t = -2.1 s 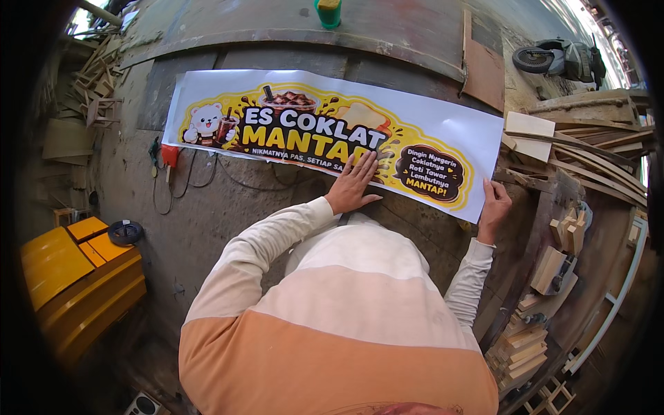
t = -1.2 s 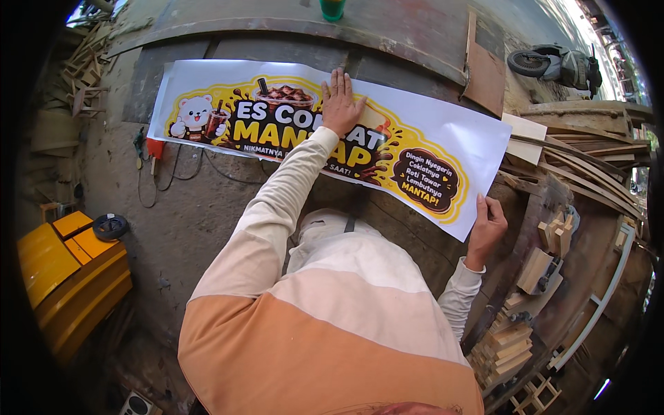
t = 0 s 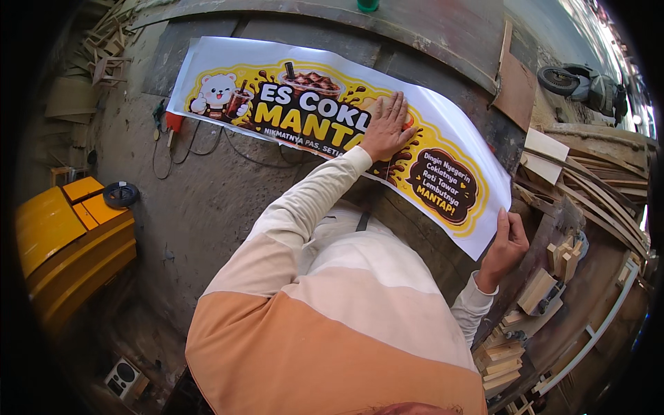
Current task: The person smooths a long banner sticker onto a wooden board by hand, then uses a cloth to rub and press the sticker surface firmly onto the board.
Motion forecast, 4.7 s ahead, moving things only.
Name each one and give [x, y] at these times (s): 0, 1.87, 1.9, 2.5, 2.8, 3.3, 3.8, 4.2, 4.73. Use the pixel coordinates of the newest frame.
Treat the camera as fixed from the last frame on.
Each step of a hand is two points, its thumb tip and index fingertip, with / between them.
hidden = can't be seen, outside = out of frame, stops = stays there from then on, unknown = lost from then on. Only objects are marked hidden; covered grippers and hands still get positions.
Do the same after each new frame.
long printed banner sticker: [342, 119] [328, 115] stops
left hand: [414, 130]/[400, 98] [373, 134]/[369, 103] [375, 135]/[371, 105] [390, 173]/[395, 143] [379, 162]/[382, 133] [395, 140]/[399, 113] [400, 113]/[401, 87] [399, 170]/[403, 142] [380, 150]/[378, 121]
right hand: [503, 212]/[498, 221] [486, 198]/[491, 195] [486, 199]/[492, 195] [489, 201]/[509, 186] [486, 197]/[505, 169] unknown

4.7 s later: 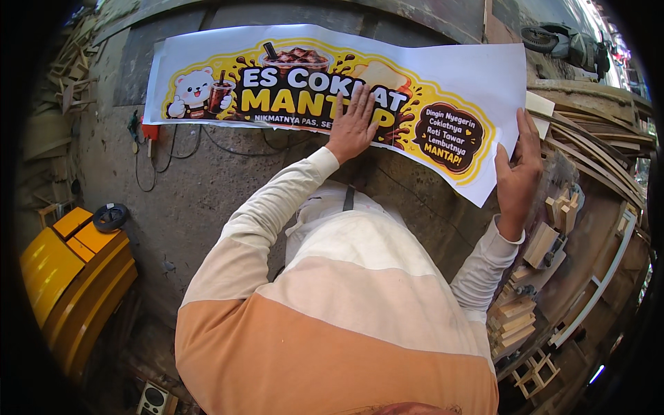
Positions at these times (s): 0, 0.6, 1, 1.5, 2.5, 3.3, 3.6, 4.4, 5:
long printed banner sticker: [325, 89] [329, 92] [333, 92] [339, 94] [335, 94] [341, 95] [340, 94] [347, 95] [351, 95]
left hand: [377, 122]/[371, 93] [373, 124]/[360, 93] [393, 140]/[389, 106] [381, 141]/[379, 110] [403, 90]/[404, 65] [410, 136]/[403, 97] [419, 102]/[411, 66] [426, 167]/[417, 122] [434, 119]/[422, 78]

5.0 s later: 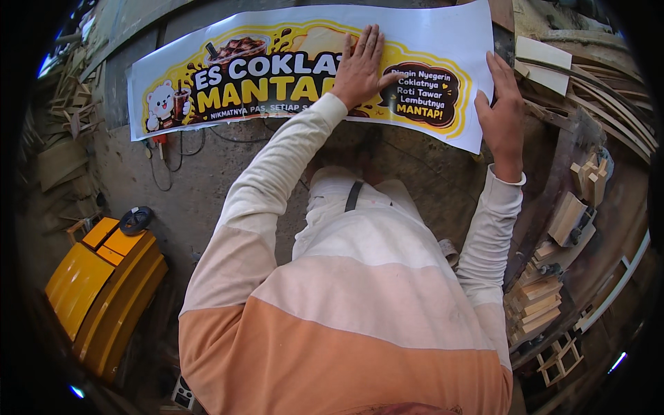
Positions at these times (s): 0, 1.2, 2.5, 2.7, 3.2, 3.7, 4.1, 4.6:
left hand: [403, 78]/[381, 33] [417, 126]/[405, 75] [438, 113]/[424, 66] [449, 90]/[434, 46] [454, 109]/[440, 64] [463, 131]/[452, 82] [471, 134]/[463, 85] [481, 146]/[483, 99]
right hand: [489, 91]/[491, 54] [488, 93]/[490, 60] [478, 100]/[480, 68] [480, 100]/[481, 69] [478, 99]/[478, 70] [480, 103]/[482, 76] [487, 108]/[490, 85] [498, 126]/[509, 107]

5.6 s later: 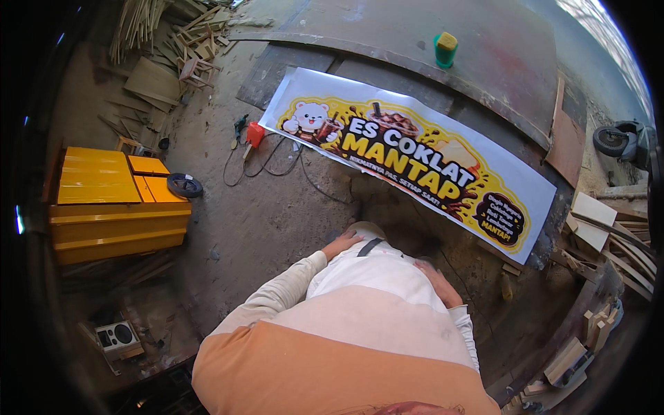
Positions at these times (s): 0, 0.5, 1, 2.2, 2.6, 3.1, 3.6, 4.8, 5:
left hand: [363, 236]/[356, 232] [284, 155]/[295, 161] [274, 107]/[268, 111] [347, 135]/[349, 129] [321, 236]/[328, 234] [381, 315]/[389, 318] [395, 347]/[402, 350] [385, 360]/[404, 360] [390, 367]/[409, 369]
right hand: [420, 276]/[416, 266] [409, 278]/[416, 284] [398, 255]/[402, 253] [318, 264]/[309, 265] [335, 267]/[325, 265] [375, 320]/[370, 323] [330, 292]/[322, 281] [371, 384]/[366, 382] [376, 400]/[370, 398]

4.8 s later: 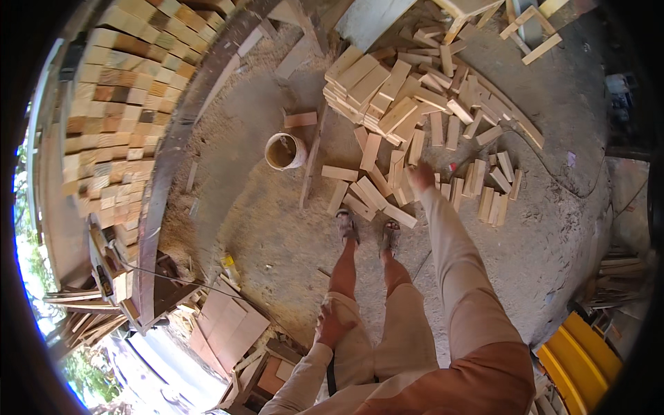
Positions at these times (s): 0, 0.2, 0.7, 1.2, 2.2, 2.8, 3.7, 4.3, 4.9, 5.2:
short pale wooden block: [368, 84] [368, 84] [368, 84] [372, 82] [455, 394] [399, 366] [447, 381] [490, 386] [513, 374] [535, 358]
left hand: [356, 323]/[331, 301] [351, 305]/[322, 282] [344, 301]/[320, 276] [346, 300]/[318, 277] [322, 238]/[312, 226] [506, 284]/[498, 277] [539, 304]/[535, 287] [546, 321]/[542, 313] [549, 325]/[545, 320] [550, 306]/[549, 303]
right hand: [400, 168]/[409, 164] [391, 100]/[404, 100] [388, 102]/[396, 106] [350, 91]/[375, 76] [455, 393]/[456, 395] [397, 369]/[391, 361] [449, 377]/[442, 375] [491, 387]/[485, 384] [515, 375]/[508, 371] [530, 362]/[523, 361]

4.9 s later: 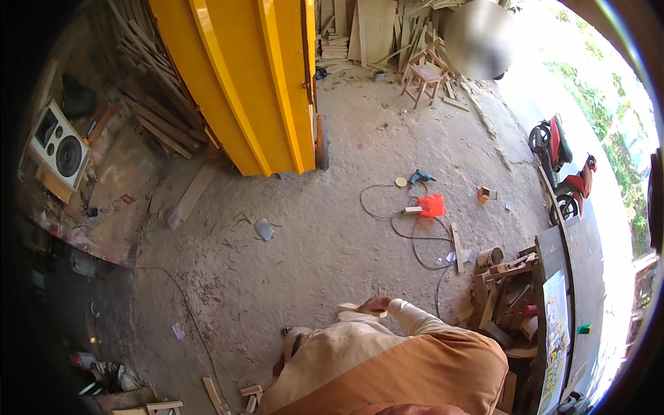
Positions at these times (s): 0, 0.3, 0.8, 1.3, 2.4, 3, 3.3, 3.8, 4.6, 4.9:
short pale wooden block: [360, 309] [322, 307] [259, 299] [198, 284] hidden [80, 316] [88, 333] [81, 335] [73, 351] hidden
left hand: [287, 352]/[288, 353] [276, 355]/[275, 350] [244, 377]/[252, 381] [231, 374]/[240, 374] [146, 392]/[150, 396] [109, 368]/[118, 373] [110, 370]/[116, 375] [128, 393]/[131, 395] unknown
right hand: [359, 310]/[362, 313] [330, 305]/[338, 305] [237, 296]/[247, 293] [202, 288]/[211, 284] [127, 307]/[130, 299] [81, 320]/[83, 316] [88, 336]/[88, 332] [82, 338]/[83, 336] [73, 352]/[74, 351] unknown

